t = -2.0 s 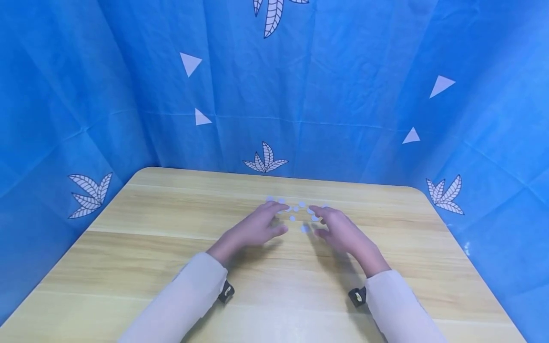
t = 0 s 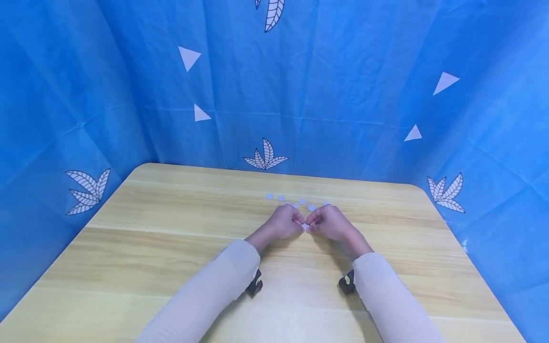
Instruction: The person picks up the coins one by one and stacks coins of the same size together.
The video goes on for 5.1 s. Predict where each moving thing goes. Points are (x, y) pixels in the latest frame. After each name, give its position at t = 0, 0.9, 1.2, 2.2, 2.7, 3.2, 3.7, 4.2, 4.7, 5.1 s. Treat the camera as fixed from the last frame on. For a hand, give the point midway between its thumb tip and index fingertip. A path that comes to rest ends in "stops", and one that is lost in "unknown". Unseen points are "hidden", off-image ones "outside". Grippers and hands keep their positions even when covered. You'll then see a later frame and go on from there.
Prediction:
silver coin: (305, 227) (305, 227) (306, 227) (306, 228) (306, 231) (306, 233) (307, 236) (310, 239) (315, 241) (318, 241)
left hand: (300, 229) (300, 229) (300, 229) (300, 230) (301, 233) (300, 235) (301, 238) (304, 241) (310, 243) (312, 244)
right hand: (304, 229) (304, 228) (304, 228) (305, 230) (306, 233) (305, 235) (307, 238) (309, 241) (315, 243) (318, 244)

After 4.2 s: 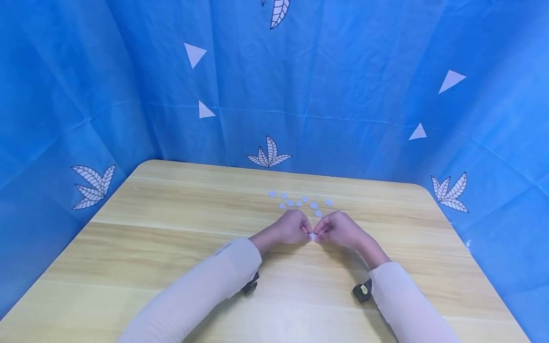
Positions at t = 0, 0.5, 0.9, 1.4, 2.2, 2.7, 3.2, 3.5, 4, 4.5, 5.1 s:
silver coin: (313, 236) (319, 238) (321, 239) (325, 240) (333, 240) stops
left hand: (307, 239) (313, 241) (315, 242) (320, 241) (328, 242) (328, 242) (328, 242) (327, 241) (322, 230) (302, 212) (276, 195)
right hand: (312, 238) (319, 241) (321, 242) (325, 242) (333, 241) stops

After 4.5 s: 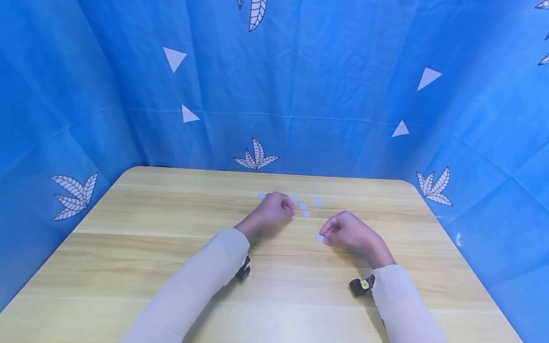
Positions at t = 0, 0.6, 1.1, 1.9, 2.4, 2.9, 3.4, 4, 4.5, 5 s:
left hand: (289, 213) (263, 196) (258, 198) stops

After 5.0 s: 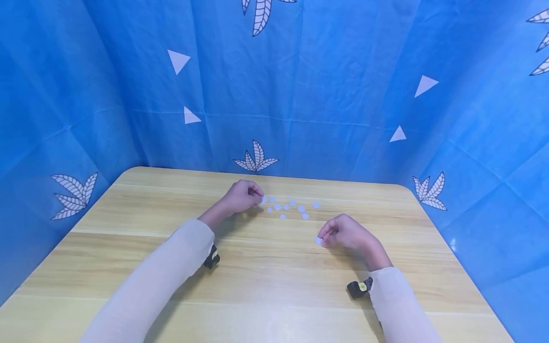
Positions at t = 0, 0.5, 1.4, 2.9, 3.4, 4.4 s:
silver coin: (264, 200) (270, 205) (287, 217) (308, 231) (314, 235) (317, 239)
left hand: (258, 199) (264, 203) (282, 215) (303, 230) (308, 233) (313, 238)

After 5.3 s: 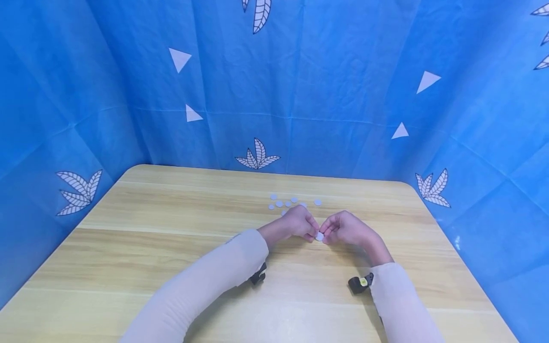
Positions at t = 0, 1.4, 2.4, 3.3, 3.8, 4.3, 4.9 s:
right hand: (320, 239) (320, 241) (320, 241) (320, 241) (320, 241) (324, 240) (325, 226)

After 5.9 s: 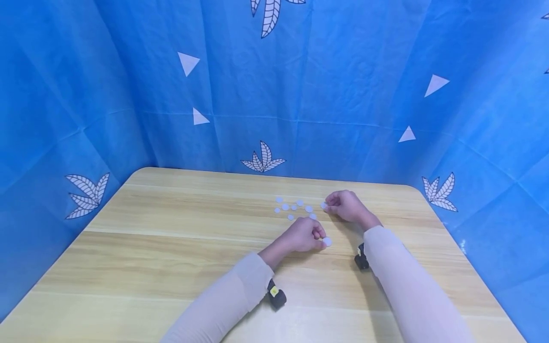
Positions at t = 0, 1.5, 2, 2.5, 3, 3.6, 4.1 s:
silver coin: (325, 206) (324, 206) (324, 205) (326, 206) (327, 210) (330, 219) (333, 229)
right hand: (323, 206) (321, 207) (322, 206) (324, 206) (326, 209) (329, 218) (331, 228)

